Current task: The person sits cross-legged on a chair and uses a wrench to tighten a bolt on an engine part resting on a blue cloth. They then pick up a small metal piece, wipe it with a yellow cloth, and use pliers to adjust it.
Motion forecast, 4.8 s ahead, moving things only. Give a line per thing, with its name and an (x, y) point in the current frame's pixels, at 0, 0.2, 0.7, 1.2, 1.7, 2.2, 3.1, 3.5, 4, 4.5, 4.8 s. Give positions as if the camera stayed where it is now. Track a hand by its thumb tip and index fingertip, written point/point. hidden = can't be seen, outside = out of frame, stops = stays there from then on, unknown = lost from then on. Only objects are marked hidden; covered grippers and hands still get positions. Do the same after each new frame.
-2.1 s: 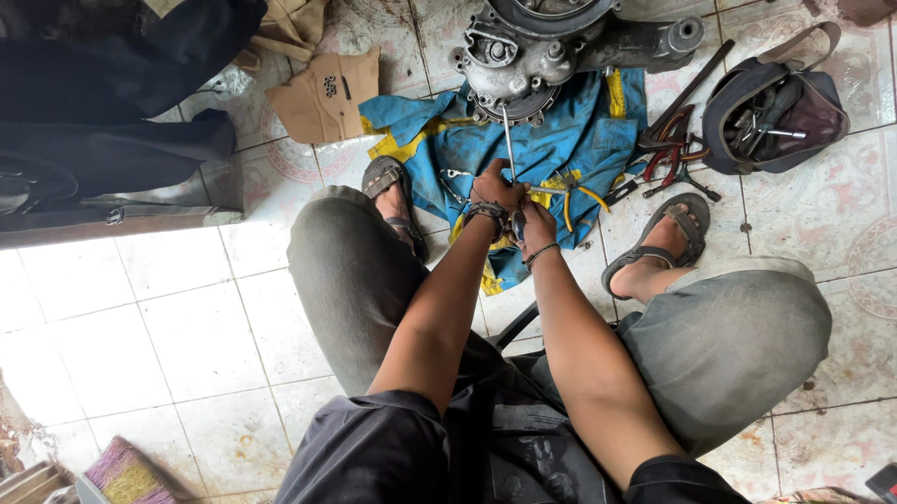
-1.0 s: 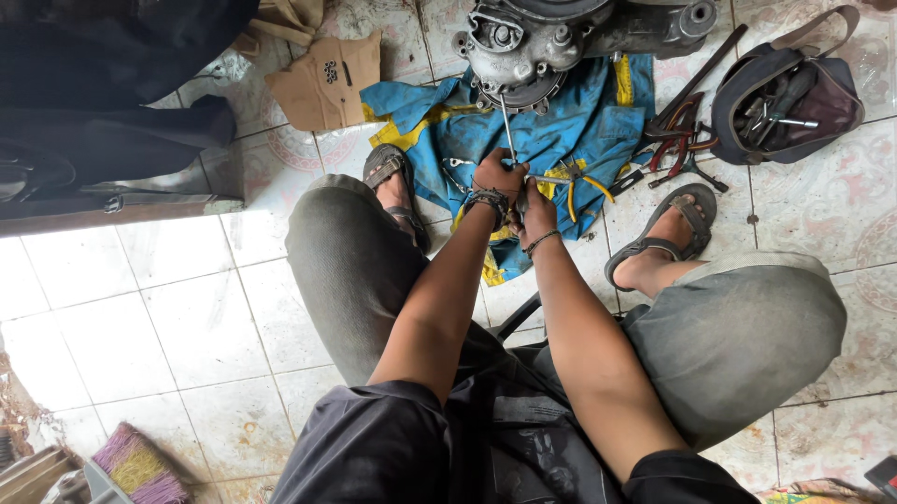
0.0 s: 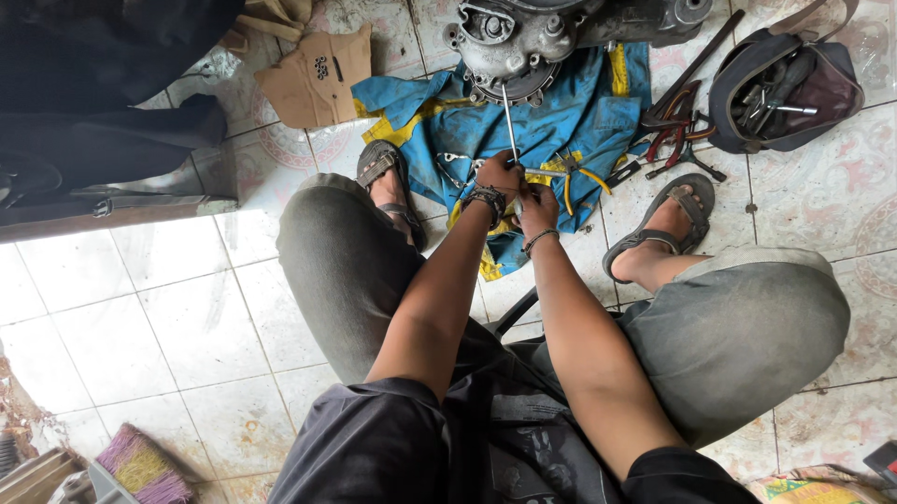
right hand: (521, 172)/(521, 183) (522, 175)/(517, 190) (518, 174)/(508, 200) (517, 171)/(508, 197) (513, 177)/(509, 195) (519, 171)/(510, 197) (527, 166)/(508, 200) (528, 165)/(506, 199) (526, 164)/(505, 200) (507, 187)/(510, 200) (511, 174)/(513, 195)

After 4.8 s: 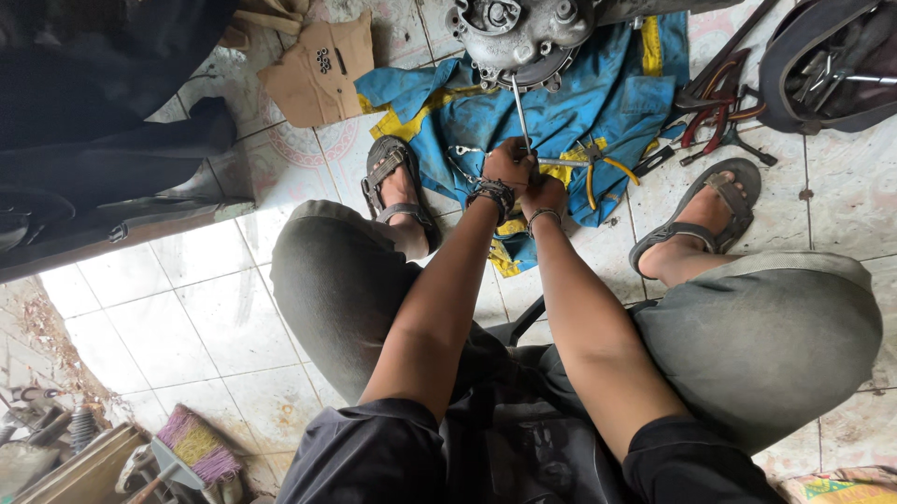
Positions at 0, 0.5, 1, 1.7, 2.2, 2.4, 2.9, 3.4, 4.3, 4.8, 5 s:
right hand: (522, 169)/(525, 190) (527, 176)/(522, 197) (522, 171)/(518, 192) (529, 178)/(527, 192) (530, 177)/(527, 192) (529, 177)/(519, 193) (526, 187)/(524, 189) (541, 182)/(544, 179) (516, 180)/(522, 178) (510, 180)/(525, 177) (513, 195)/(517, 190)

